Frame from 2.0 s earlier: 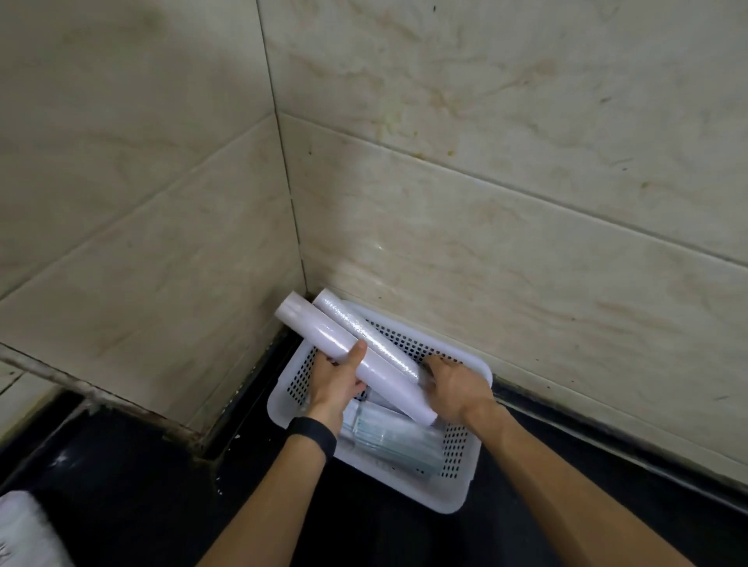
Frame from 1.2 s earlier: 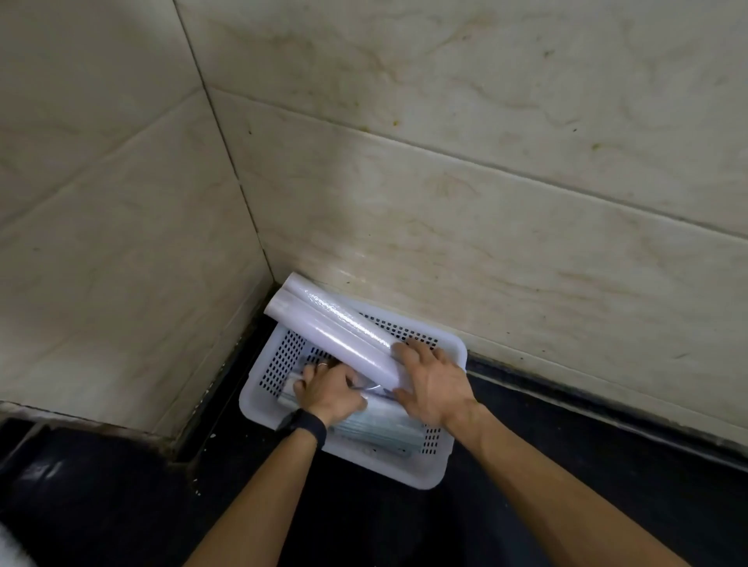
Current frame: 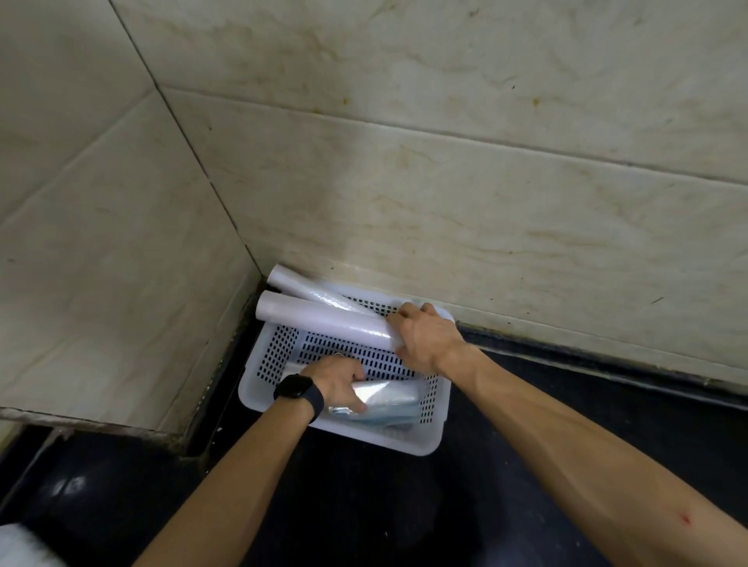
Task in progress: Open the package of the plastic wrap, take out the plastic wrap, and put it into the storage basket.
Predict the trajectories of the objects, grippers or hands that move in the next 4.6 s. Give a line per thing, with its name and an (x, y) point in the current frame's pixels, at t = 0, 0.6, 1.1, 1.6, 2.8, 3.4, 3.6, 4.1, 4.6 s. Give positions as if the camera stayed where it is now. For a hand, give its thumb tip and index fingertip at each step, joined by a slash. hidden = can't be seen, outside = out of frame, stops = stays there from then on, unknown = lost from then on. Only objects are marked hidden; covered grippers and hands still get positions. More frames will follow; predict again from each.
large bundle of clear zip bags: (372, 401) (319, 396) (359, 383) (501, 473) (545, 525) (538, 526) (550, 519) (475, 494) (420, 400)
left hand: (367, 410)/(363, 384) (292, 380)/(311, 372) (334, 391)/(336, 360) (493, 511)/(463, 478) (556, 534)/(532, 482) (551, 547)/(510, 468) (559, 538)/(548, 486) (475, 477)/(472, 454) (330, 376)/(331, 364)
right hand: (403, 350)/(395, 323) (393, 374)/(389, 336) (416, 347)/(402, 351) (505, 480)/(496, 461) outside/(569, 515) (591, 556)/(582, 536) outside/(547, 527) (500, 533)/(486, 520) (454, 415)/(445, 402)

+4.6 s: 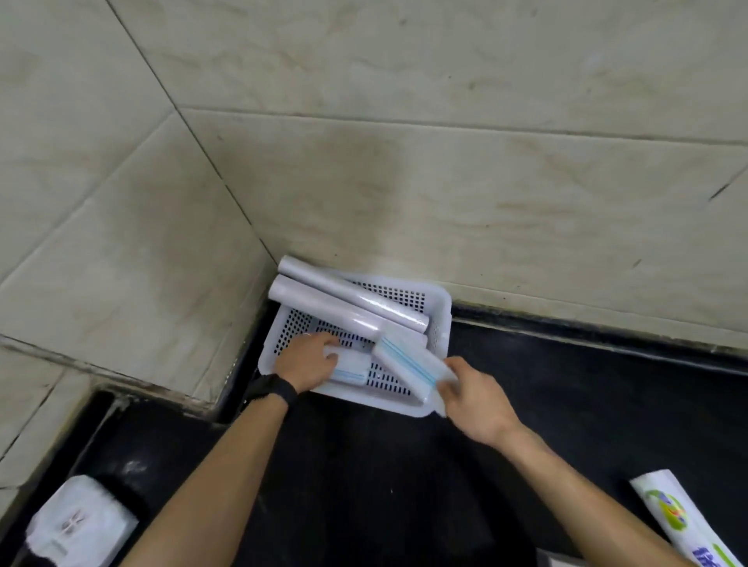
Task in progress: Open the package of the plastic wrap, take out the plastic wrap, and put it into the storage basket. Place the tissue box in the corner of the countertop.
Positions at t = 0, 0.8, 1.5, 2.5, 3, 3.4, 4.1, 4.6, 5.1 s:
thick plastic wrap roll: (347, 314) (347, 314) (347, 314) (338, 310) (388, 257) (353, 259) (352, 293) (359, 290) (359, 290)
thin shiny plastic wrap roll: (354, 293) (354, 293) (354, 293) (354, 293) (346, 293) (349, 318) (346, 315) (354, 316) (354, 316)
large bundle of clear zip bags: (414, 366) (363, 361) (361, 376) hidden hidden hidden hidden hidden hidden
small bundle of clear zip bags: (342, 365) (303, 327) (343, 368) (342, 371) (339, 359) stops
long printed plastic wrap packaging: (690, 526) (690, 526) (690, 526) hidden hidden hidden hidden outside outside
left hand: (336, 350)/(338, 341) (276, 325)/(285, 321) (320, 358)/(335, 347) (314, 358)/(327, 345) (347, 289)/(334, 293) (337, 304)/(334, 305) (342, 304)/(339, 303) (601, 447)/(591, 418) outside
right hand: (443, 378)/(437, 368) (388, 369)/(385, 347) (365, 379)/(369, 363) (374, 341)/(380, 308) (389, 310)/(405, 279) (386, 303)/(390, 271) (411, 345)/(412, 309) outside outside

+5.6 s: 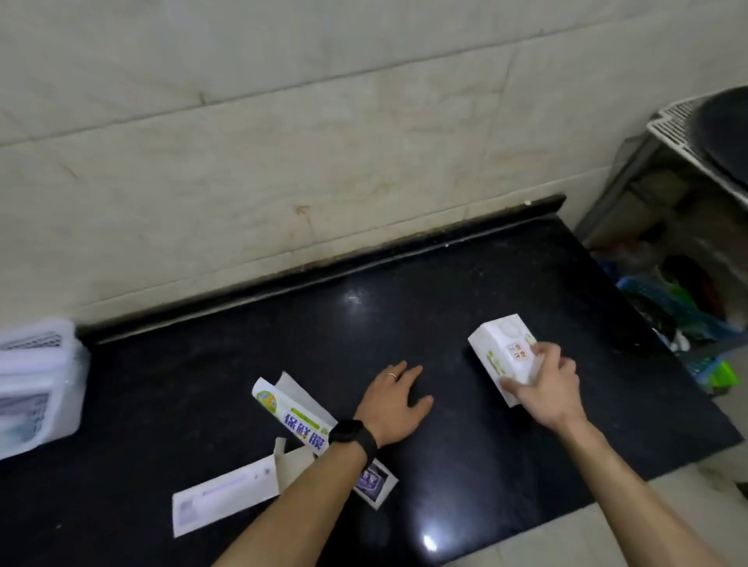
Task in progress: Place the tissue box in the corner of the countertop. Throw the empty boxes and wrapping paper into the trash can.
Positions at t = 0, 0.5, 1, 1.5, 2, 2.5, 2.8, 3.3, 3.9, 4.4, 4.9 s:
boxy white tissue pack: (507, 357) (92, 510) outside outside outside outside outside outside outside outside hidden
left hand: (430, 395)/(418, 361) (27, 521)/(39, 511) outside outside outside outside outside outside outside outside (211, 552)/(210, 501)
right hand: (501, 384)/(533, 350) outside/(88, 499) outside outside outside outside outside outside outside outside (323, 523)/(354, 465)

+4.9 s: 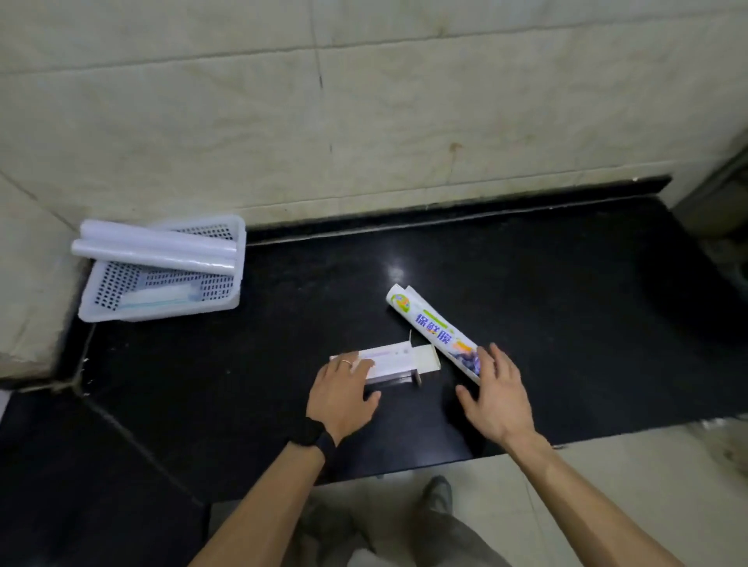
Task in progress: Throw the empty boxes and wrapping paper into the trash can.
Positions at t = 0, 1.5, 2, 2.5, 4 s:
small lavender cardboard box: (379, 364) outside outside outside outside
long printed plastic wrap packaging: (443, 334) outside outside outside outside
left hand: (378, 389)/(371, 358) outside outside outside outside
right hand: (460, 389)/(484, 352) outside outside outside outside

